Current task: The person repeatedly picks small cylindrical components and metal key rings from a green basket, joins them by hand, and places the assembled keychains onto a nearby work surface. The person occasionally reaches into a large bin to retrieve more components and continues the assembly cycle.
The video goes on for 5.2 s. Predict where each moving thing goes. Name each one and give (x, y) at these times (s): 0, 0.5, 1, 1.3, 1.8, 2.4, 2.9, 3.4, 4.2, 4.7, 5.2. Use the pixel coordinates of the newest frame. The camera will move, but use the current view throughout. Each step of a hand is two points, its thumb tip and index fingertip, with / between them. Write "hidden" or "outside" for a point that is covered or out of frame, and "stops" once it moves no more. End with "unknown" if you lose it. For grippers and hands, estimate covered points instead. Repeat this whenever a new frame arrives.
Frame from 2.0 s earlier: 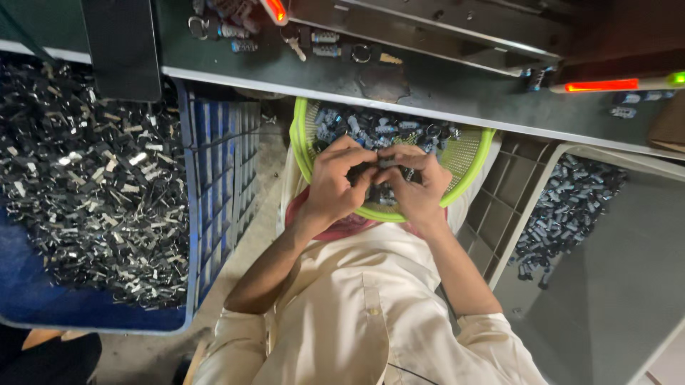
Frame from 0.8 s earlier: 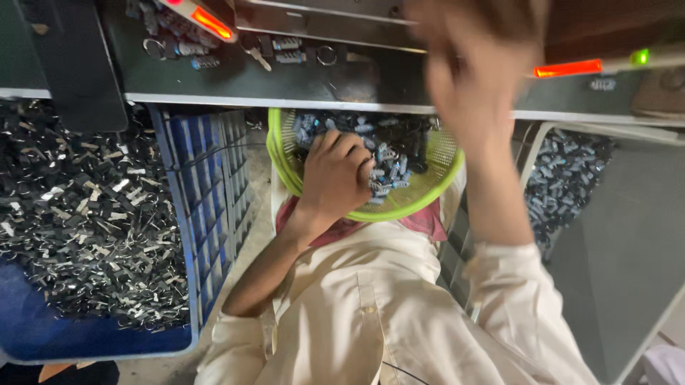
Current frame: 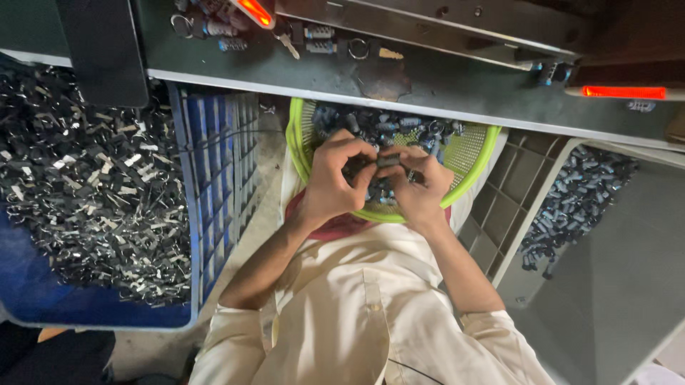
grey lock cylinder with blue end: (390, 160) (436, 151) (445, 141) (507, 160) hidden hidden hidden hidden hidden hidden hidden
grey lock cylinder with blue end: hidden hidden hidden hidden hidden (395, 157) (496, 105) hidden hidden hidden hidden
grey lock cylinder with blue end: hidden hidden hidden hidden hidden hidden hidden hidden (388, 159) (530, 50) hidden
bunch of black-headed keys on rings: (356, 166) (346, 166) (358, 180) (374, 168) (352, 163) (364, 168) (345, 175) (341, 171) (352, 161) (336, 173) (354, 173)
left hand: (372, 167)/(370, 158) (363, 166)/(363, 153) (363, 181)/(368, 158) (380, 180)/(386, 165) (377, 163)/(374, 153) (376, 162)/(376, 155) (371, 184)/(357, 180) (363, 177)/(357, 174) (374, 161)/(370, 155) (358, 184)/(349, 175) (381, 176)/(374, 159)
right hand: (393, 165)/(407, 161) (431, 149)/(454, 146) (441, 143)/(463, 133) (507, 163)/(514, 161) (657, 141)/(684, 155) (399, 161)/(412, 153) (492, 98)/(543, 106) (519, 11)/(518, 3) (390, 161)/(406, 153) (527, 38)/(565, 47) unknown

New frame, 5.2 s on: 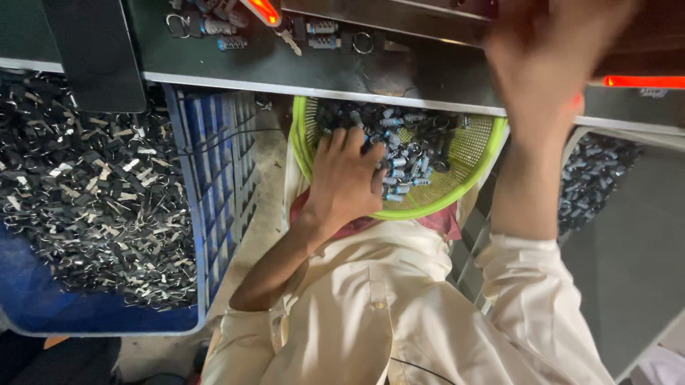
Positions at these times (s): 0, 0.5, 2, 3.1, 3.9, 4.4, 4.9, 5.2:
grey lock cylinder with blue end: hidden hidden hidden hidden hidden (393, 188) (391, 169) (390, 157)
bunch of black-headed keys on rings: (356, 173) (373, 171) (367, 165) (342, 165) (341, 153) (343, 153) (357, 162) (355, 159)
left hand: (383, 175)/(375, 159) (370, 160)/(368, 154) (375, 175)/(373, 160) (364, 162)/(354, 152) (344, 147)/(340, 140) (348, 151)/(341, 145) (371, 170)/(370, 146) (364, 170)/(367, 151)

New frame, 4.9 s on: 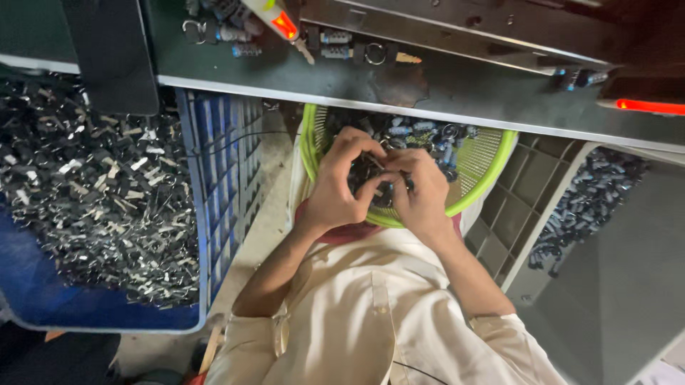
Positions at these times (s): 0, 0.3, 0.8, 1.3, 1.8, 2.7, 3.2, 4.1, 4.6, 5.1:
grey lock cylinder with blue end: hidden hidden hidden hidden hidden hidden hidden hidden (399, 162) (443, 159)
bunch of black-headed keys on rings: (365, 168) (363, 164) (343, 157) (340, 155) (345, 166) (341, 192) (335, 171) (359, 169) (368, 186) (377, 190)
left hand: (378, 176)/(378, 153) (371, 175)/(375, 157) (362, 169)/(351, 150) (360, 166)/(343, 154) (371, 187)/(352, 157) (340, 220)/(358, 204) (364, 193)/(341, 179) (382, 195)/(378, 156) (382, 183)/(382, 166) (389, 185)/(398, 162)
right hand: (391, 171)/(394, 165) (409, 163)/(419, 165) outside unknown

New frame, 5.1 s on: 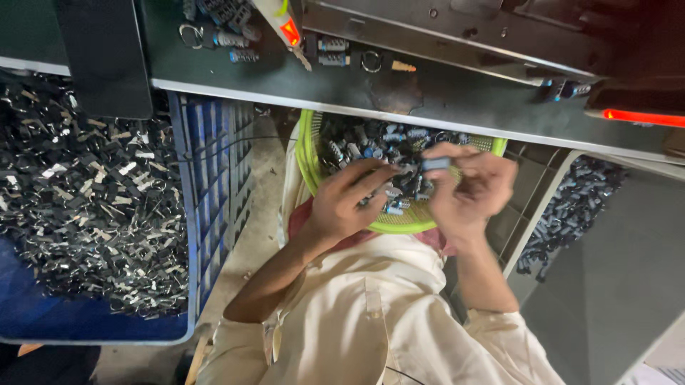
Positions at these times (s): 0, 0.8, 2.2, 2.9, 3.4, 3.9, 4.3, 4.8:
grey lock cylinder with blue end: hidden hidden hidden hidden hidden (386, 192) (420, 157) hidden
bunch of black-headed keys on rings: (371, 194) (333, 181) (323, 178) (94, 221) hidden hidden hidden hidden
left hand: (383, 189)/(393, 166) (343, 174)/(349, 173) (313, 171)/(321, 165) outside/(56, 311) (348, 193)/(356, 172) (361, 207)/(370, 199) (346, 227)/(351, 222) (331, 221)/(334, 220)
right hand: (446, 157)/(474, 159) (413, 123)/(422, 105) outside (364, 180)/(369, 167) (373, 190)/(371, 175) (388, 200)/(401, 182) (408, 168)/(426, 149) (530, 13)/(544, 26)

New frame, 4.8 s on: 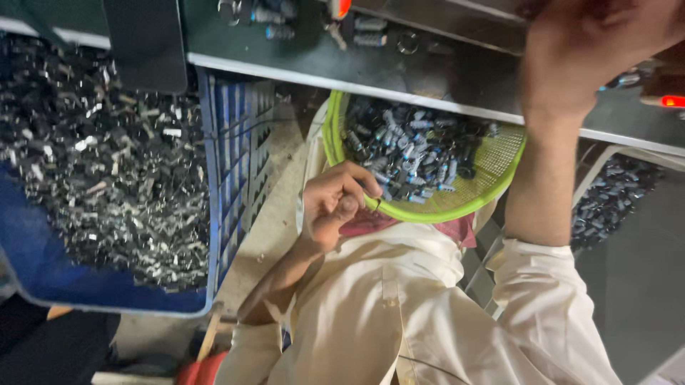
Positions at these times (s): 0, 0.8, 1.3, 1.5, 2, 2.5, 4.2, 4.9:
grey lock cylinder with blue end: hidden (397, 185) (410, 184) (450, 151) hidden hidden hidden hidden
left hand: (356, 201)/(359, 202) (380, 192)/(374, 177) (386, 189)/(386, 178) (326, 211)/(323, 190) (375, 122)/(374, 114) (383, 157)/(381, 142) (362, 186)/(365, 190) (386, 185)/(387, 174)
right hand: outside/(599, 3) (403, 178)/(404, 174) (405, 179)/(427, 172) (460, 139)/(467, 142) (555, 6)/outside unknown

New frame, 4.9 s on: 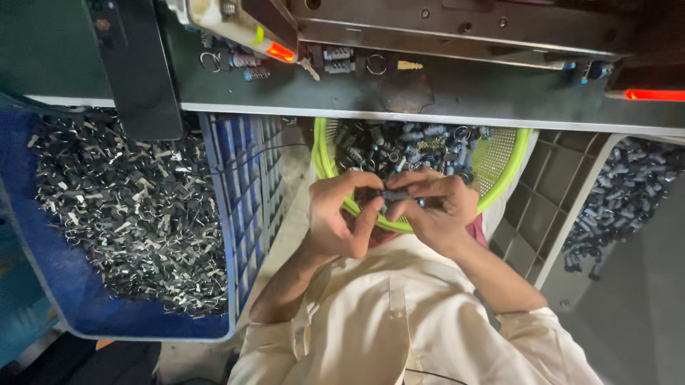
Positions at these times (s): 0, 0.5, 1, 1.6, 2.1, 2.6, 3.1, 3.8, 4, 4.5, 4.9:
grey lock cylinder with blue end: (396, 196) (526, 57) hidden hidden hidden hidden hidden hidden hidden hidden hidden
grey lock cylinder with blue end: hidden hidden hidden (401, 176) (418, 168) hidden hidden hidden hidden hidden hidden
grey lock cylinder with blue end: hidden hidden hidden hidden hidden hidden hidden (401, 179) (460, 150) hidden hidden
black-headed key on ring: hidden hidden hidden hidden hidden hidden hidden (368, 190) (148, 268) hidden hidden
left hand: (377, 198)/(376, 188) (353, 202)/(354, 190) (392, 183)/(382, 178) (380, 185)/(379, 174) (353, 193)/(352, 183) (346, 194)/(359, 200) (349, 189)/(357, 193) (371, 200)/(374, 195) (205, 218)/(254, 259) outside outside
right hand: (389, 198)/(419, 185) (527, 52)/(543, 67) (521, 56)/(507, 45) (410, 176)/(420, 171) (423, 155)/(433, 153) unknown

